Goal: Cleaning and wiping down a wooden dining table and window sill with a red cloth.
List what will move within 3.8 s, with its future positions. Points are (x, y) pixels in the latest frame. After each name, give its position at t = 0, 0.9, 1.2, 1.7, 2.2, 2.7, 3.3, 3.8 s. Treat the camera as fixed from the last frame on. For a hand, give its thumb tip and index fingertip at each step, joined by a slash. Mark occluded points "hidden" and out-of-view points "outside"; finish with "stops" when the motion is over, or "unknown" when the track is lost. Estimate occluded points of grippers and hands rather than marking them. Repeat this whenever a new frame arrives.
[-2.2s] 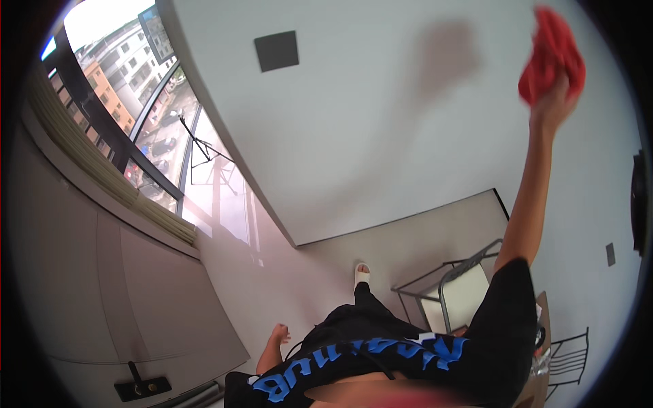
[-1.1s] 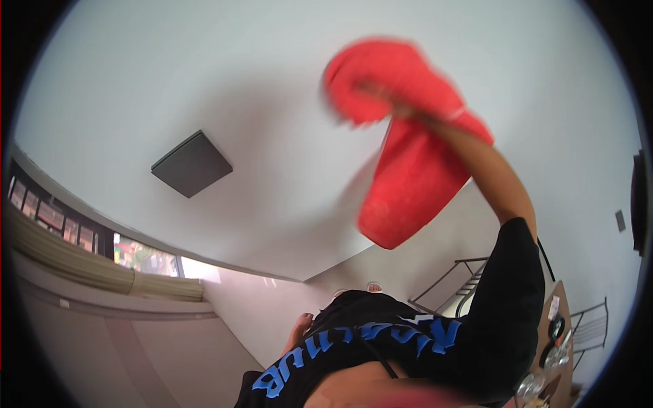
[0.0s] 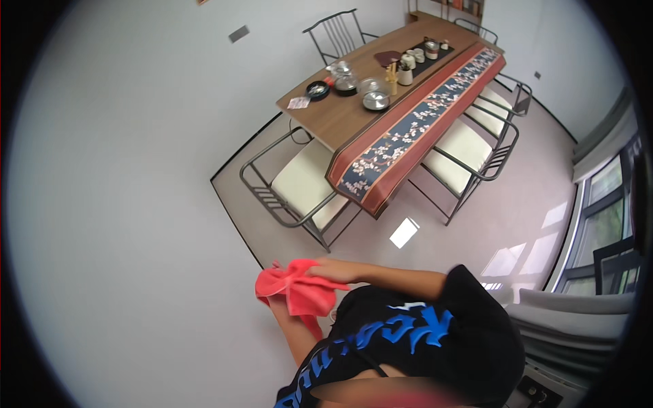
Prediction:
red cloth: (300, 290) (379, 138) (398, 161) (352, 161) (378, 184) (408, 148) (473, 163) (472, 161)
left hand: (271, 280)/(274, 277) (386, 162)/(381, 149) (417, 188)/(417, 180) (364, 181)/(366, 176) (356, 178)/(336, 172) (399, 118)/(393, 116) (488, 157)/(486, 159) (466, 153)/(462, 155)
right hand: (307, 270)/(305, 278) (456, 264)/(456, 266) (445, 239)/(451, 239) (451, 246)/(453, 246) (466, 267)/(464, 266) (475, 274)/(470, 273) (523, 214)/(520, 214) (544, 190)/(540, 191)

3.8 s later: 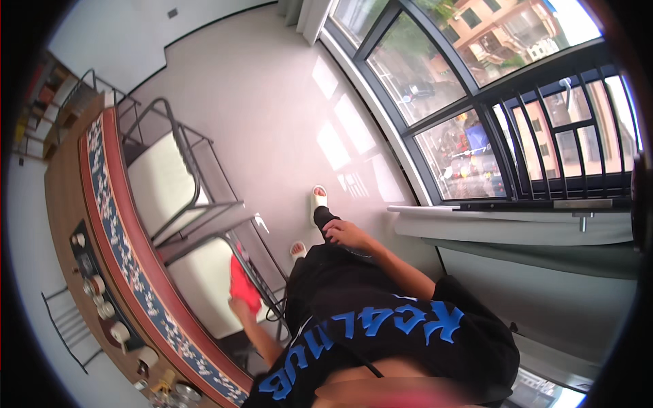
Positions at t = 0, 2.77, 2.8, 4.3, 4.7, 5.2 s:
red cloth: (243, 282) outside outside outside outside outside
left hand: (234, 294)/(233, 291) (284, 22)/(281, 28) (281, 21)/(279, 27) (200, 25)/(200, 32) (202, 36)/(205, 40) (166, 28)/(169, 31)
right hand: (328, 232)/(324, 231) outside/(397, 4) outside outside outside unknown

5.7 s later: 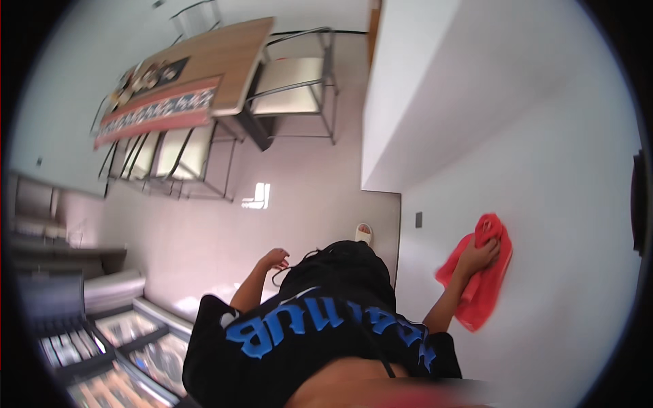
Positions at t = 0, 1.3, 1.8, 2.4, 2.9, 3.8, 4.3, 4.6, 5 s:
red cloth: (480, 275) (476, 89) (271, 56) (223, 94) (228, 99) (237, 108) (249, 44) (200, 76) (210, 86)
left hand: (285, 254)/(288, 257) (245, 210)/(246, 209) (261, 198)/(266, 200) (200, 123)/(195, 117) (207, 115)/(200, 109) (217, 106)/(212, 98) (215, 100)/(212, 95) (214, 101)/(212, 94) (214, 93)/(210, 89)
right hand: (477, 235)/(492, 235) (484, 37)/(498, 36) (269, 32)/(281, 23) (217, 93)/(213, 84) unknown

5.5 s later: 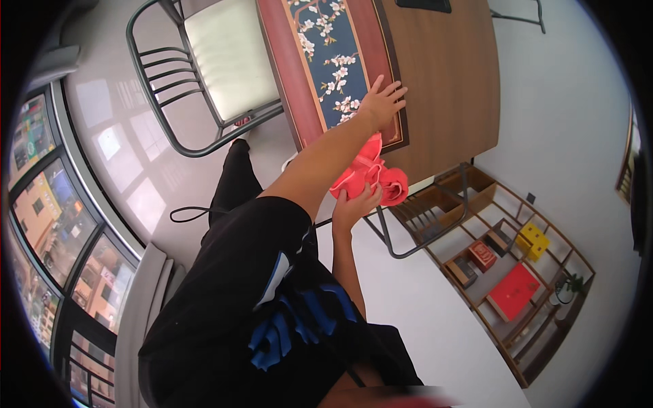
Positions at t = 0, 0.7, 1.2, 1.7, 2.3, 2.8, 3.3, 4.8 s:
red cloth: (368, 173) (476, 111) (413, 53) (343, 180) (400, 154) (259, 129) (151, 54) hidden
left hand: (389, 115)/(401, 102) (373, 99)/(388, 80) (366, 88)/(384, 72) (380, 81)/(392, 68) (234, 220)/(241, 208) (177, 210)/(183, 201) unknown
right hand: (345, 190)/(368, 182) (469, 111)/(486, 114) (416, 55)/(432, 47) (346, 196)/(350, 186) (397, 160)/(420, 151) (262, 110)/(277, 93) (159, 37)/(172, 25) unknown

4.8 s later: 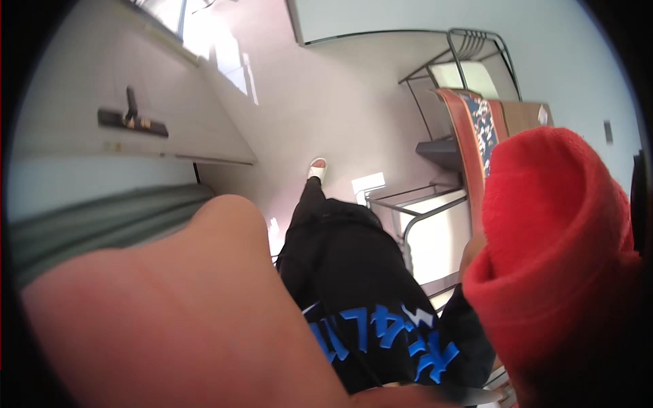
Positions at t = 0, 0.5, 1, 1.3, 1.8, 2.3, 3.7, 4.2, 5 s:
red cloth: (551, 245) (520, 179) (482, 134) (512, 132) (492, 127) (486, 120) (548, 22) (581, 45) (570, 126)
right hand: (565, 148)/(584, 140) (546, 192)/(561, 192) (483, 128)/(494, 134) (510, 122)/(521, 126) (486, 132)/(494, 136) (480, 123)/(489, 127) (550, 52)/(549, 59) (561, 44)/(565, 57) (571, 129)/(570, 136)

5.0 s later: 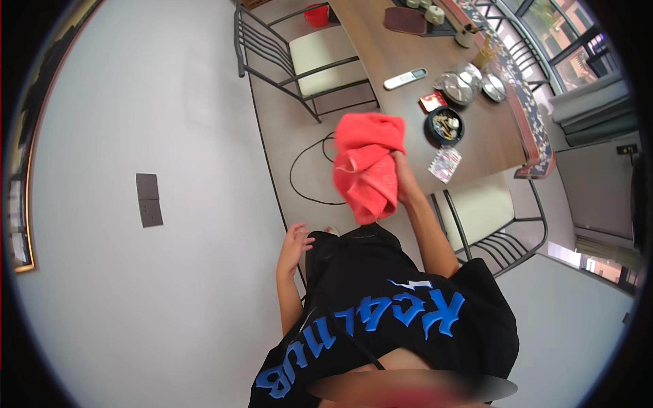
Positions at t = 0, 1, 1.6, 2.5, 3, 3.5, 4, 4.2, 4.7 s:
red cloth: (367, 165) (251, 41) (250, 16) outside outside outside outside outside outside
left hand: (301, 227)/(302, 222) (242, 86)/(249, 87) (251, 72)/(258, 79) outside outside outside outside outside outside
right hand: (387, 151)/(374, 144) (245, 51)/(245, 37) (240, 15)/(242, 10) outside outside outside outside outside outside

